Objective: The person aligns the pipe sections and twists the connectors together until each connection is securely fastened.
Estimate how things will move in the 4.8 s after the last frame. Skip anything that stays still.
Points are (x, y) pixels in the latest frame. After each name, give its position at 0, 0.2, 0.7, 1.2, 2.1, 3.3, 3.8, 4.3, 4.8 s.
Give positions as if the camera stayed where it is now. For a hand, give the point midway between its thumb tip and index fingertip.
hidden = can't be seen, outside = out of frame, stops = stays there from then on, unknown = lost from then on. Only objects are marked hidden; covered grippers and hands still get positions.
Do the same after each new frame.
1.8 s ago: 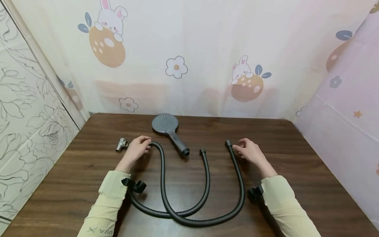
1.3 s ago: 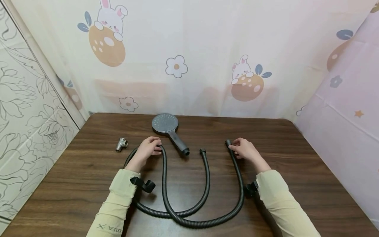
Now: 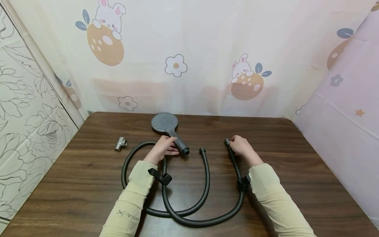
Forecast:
gray handheld shower head: (169, 130) (169, 130) (169, 129) (169, 129) (169, 129) (164, 117) (158, 114) stops
left hand: (181, 139) (181, 137) (185, 137) (183, 137) (181, 136) (176, 128) (170, 126) stops
right hand: (237, 141) (236, 142) (236, 145) (232, 143) (220, 147) (200, 152) (195, 151) stops

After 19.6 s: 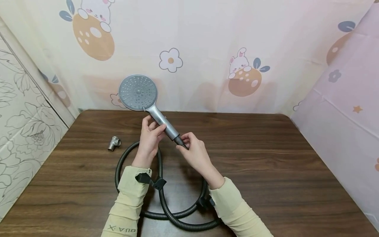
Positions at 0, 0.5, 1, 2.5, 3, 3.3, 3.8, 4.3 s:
gray handheld shower head: (149, 106) (149, 107) (152, 108) (155, 115) (154, 117) (152, 116) (151, 117) (154, 121)
left hand: (166, 119) (165, 120) (168, 121) (166, 124) (167, 125) (167, 126) (167, 126) (171, 129)
right hand: (184, 143) (184, 144) (186, 144) (182, 144) (184, 144) (186, 145) (188, 141) (192, 139)

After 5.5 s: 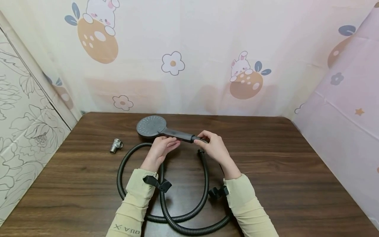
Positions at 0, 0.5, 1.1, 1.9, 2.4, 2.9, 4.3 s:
right hand: (201, 140) (202, 140) (203, 140) (205, 139) (207, 139) (211, 139) (212, 141)

